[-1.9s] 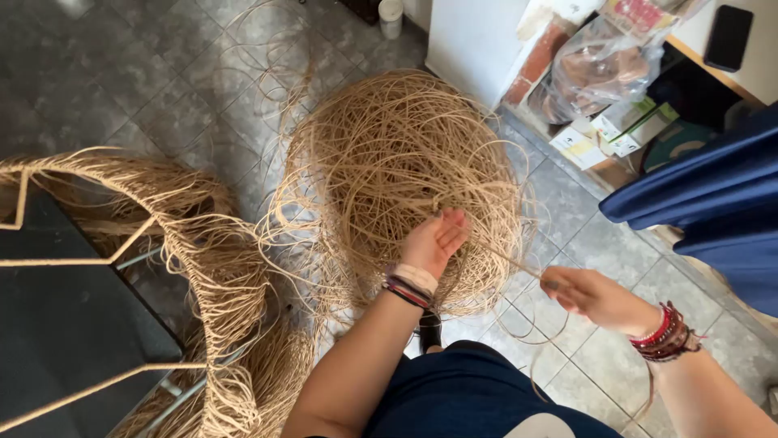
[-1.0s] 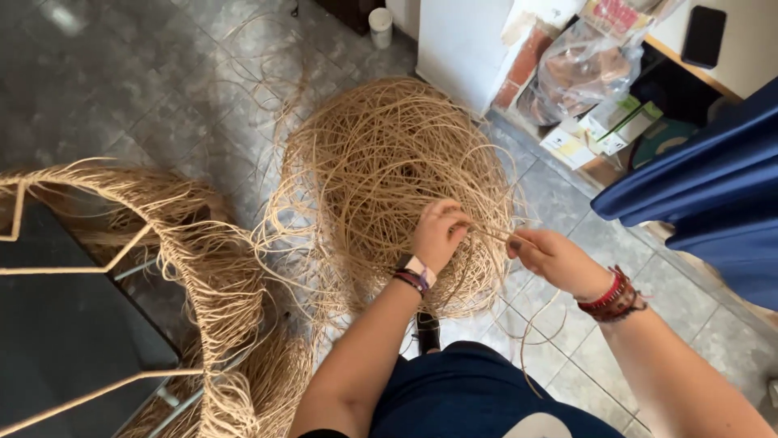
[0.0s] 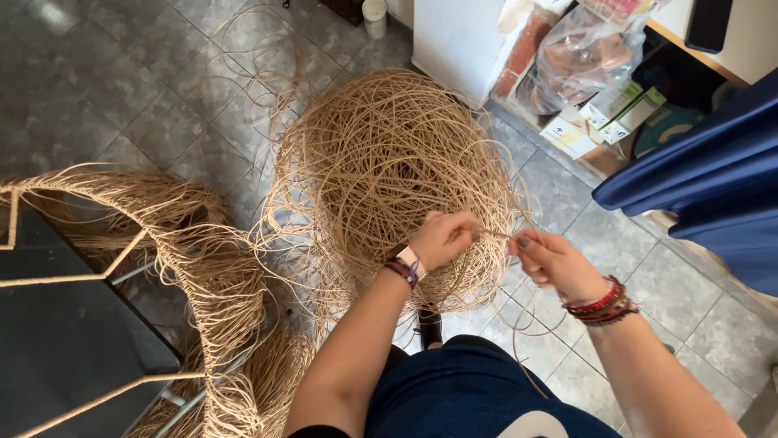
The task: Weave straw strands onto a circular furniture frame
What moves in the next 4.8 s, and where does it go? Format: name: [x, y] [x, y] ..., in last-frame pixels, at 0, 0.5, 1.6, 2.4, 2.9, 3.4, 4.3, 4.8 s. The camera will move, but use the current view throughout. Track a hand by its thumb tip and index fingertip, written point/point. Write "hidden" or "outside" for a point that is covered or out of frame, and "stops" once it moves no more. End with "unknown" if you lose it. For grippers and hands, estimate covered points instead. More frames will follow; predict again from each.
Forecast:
small bunch of long straw strands: [496, 235] [502, 251] [525, 285] [530, 290] [516, 248] [545, 306] [494, 240] [512, 269]
left hand: [474, 234]/[479, 231] [503, 255]/[493, 260] [442, 198]/[466, 196] [479, 215]/[494, 218] [513, 273]/[527, 283] [494, 222]/[508, 227] [472, 298]/[478, 297] [496, 254]/[516, 262]
right hand: [522, 240]/[511, 251] [510, 256]/[503, 271] [546, 306]/[546, 330] [556, 310]/[554, 330] [518, 242]/[510, 252] [598, 323]/[592, 356] [509, 236]/[499, 241] [505, 279]/[498, 291]

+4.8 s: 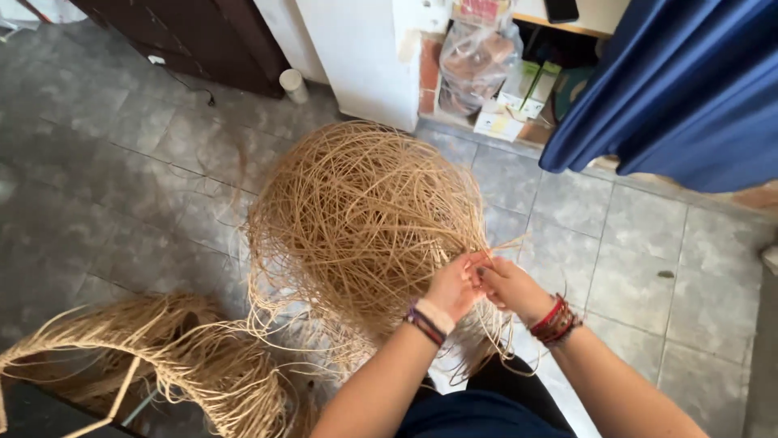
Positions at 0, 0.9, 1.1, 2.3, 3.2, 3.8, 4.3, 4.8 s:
small bunch of long straw strands: [484, 260] [473, 238] [464, 234] [457, 225] [522, 247] [512, 268] [481, 273] [465, 276]
left hand: [466, 253]/[485, 253] [470, 244]/[466, 247] [447, 241]/[447, 241] [454, 225]/[456, 221] [534, 271]/[535, 272] [428, 247]/[443, 247] [381, 305]/[396, 290] [371, 338]/[381, 310]
right hand: [481, 272]/[479, 284] [467, 249]/[479, 238] [474, 244]/[482, 236] [469, 238]/[463, 233] [490, 207]/[469, 222] [535, 276]/[560, 282] [529, 252]/[520, 265] [514, 282]/[521, 298]

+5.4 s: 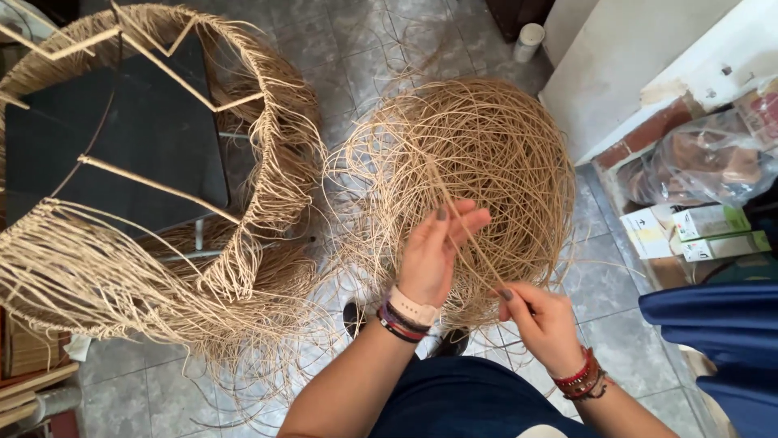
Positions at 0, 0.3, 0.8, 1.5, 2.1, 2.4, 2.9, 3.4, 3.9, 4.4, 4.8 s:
small bunch of long straw strands: [479, 262] [488, 264] [562, 306] [556, 281] [525, 263] [529, 282] [631, 309] [690, 403] [678, 434] [665, 394] [625, 370]
left hand: [445, 211]/[471, 207] [463, 215]/[482, 218] [568, 323]/[606, 271] [531, 290]/[526, 293] [453, 271]/[447, 272] [513, 315]/[520, 237] [514, 284]/[515, 273] [640, 350]/[624, 364] [638, 410]/[641, 403] [637, 348]/[652, 343] [648, 315]/[637, 308]
right hand: [506, 291]/[495, 304] [517, 295]/[498, 300] [564, 306]/[561, 312] [582, 289]/[579, 294] [614, 282]/[616, 293] [565, 292]/[559, 292] [700, 347]/[703, 368] outside outside outside [669, 395]/[658, 394]

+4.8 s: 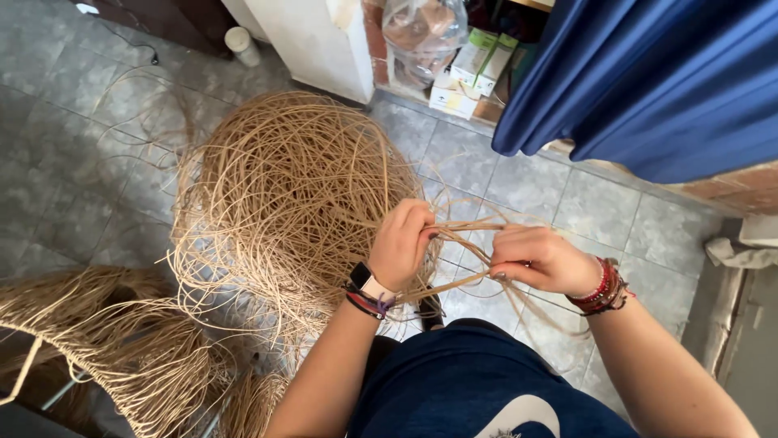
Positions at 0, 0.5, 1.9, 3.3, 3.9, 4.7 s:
small bunch of long straw strands: [459, 282] [490, 263] [235, 400] outside outside outside
left hand: [436, 228]/[431, 225] [334, 203]/[338, 208] outside/[228, 426] outside outside outside
right hand: [493, 273]/[491, 276] [549, 260]/[559, 265] [254, 375]/[254, 369] outside outside outside

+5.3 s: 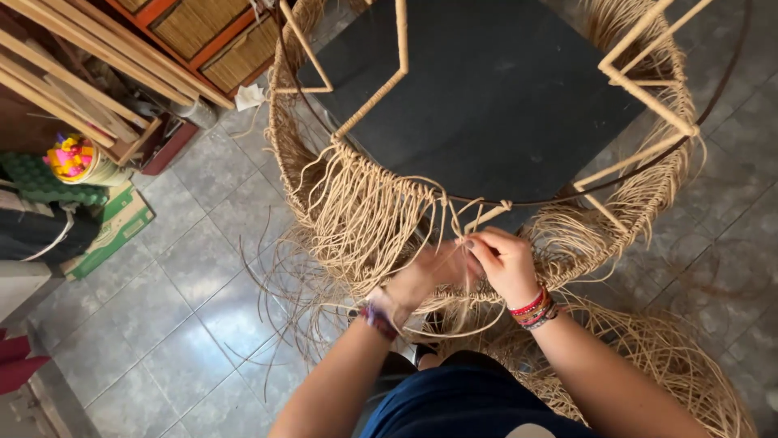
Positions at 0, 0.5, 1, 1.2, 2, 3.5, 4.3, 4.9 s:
small bunch of long straw strands: [459, 231] [453, 236] [451, 240] [449, 241] [449, 240] [442, 239] [453, 211] [454, 213]
left hand: [464, 248]/[471, 249] [463, 332]/[448, 349] [462, 335]/[467, 341] [452, 314]/[468, 329] [473, 296]/[483, 299] [447, 278]/[452, 288] [431, 163]/[444, 189] [406, 102]/[412, 138]
right hand: [465, 240]/[461, 245] [466, 235]/[459, 233] [457, 234]/[452, 238] [460, 234]/[456, 236] [455, 234]/[448, 238] [443, 236]/[437, 237] [472, 233]/[464, 228] [464, 264]/[453, 268]

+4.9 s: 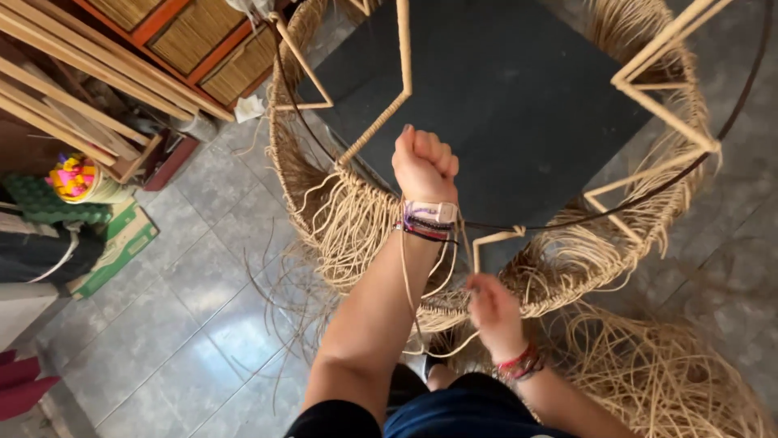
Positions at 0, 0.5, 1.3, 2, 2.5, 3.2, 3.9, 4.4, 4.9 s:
small bunch of long straw strands: [464, 241] [464, 258] hidden hidden hidden hidden hidden hidden hidden
knotted straw fringe: [362, 231] [362, 231] [371, 229] [356, 246] [368, 232] [341, 234] [379, 228] [397, 234] [368, 241]
left hand: [412, 130]/[418, 166] [474, 302]/[474, 326] [449, 292]/[449, 284] [443, 263]/[425, 261] [430, 251]/[425, 238] [359, 307]/[354, 299] [346, 243]/[318, 190] [310, 312]/[319, 288] [276, 353]/[271, 336]
right hand: [476, 290]/[464, 294] [464, 312]/[456, 308] [438, 223]/[461, 225] [441, 221]/[451, 230] [438, 216]/[442, 229] [434, 249]/[433, 227] [359, 285]/[384, 243] [314, 313]/[334, 321] [261, 303]/[251, 322]

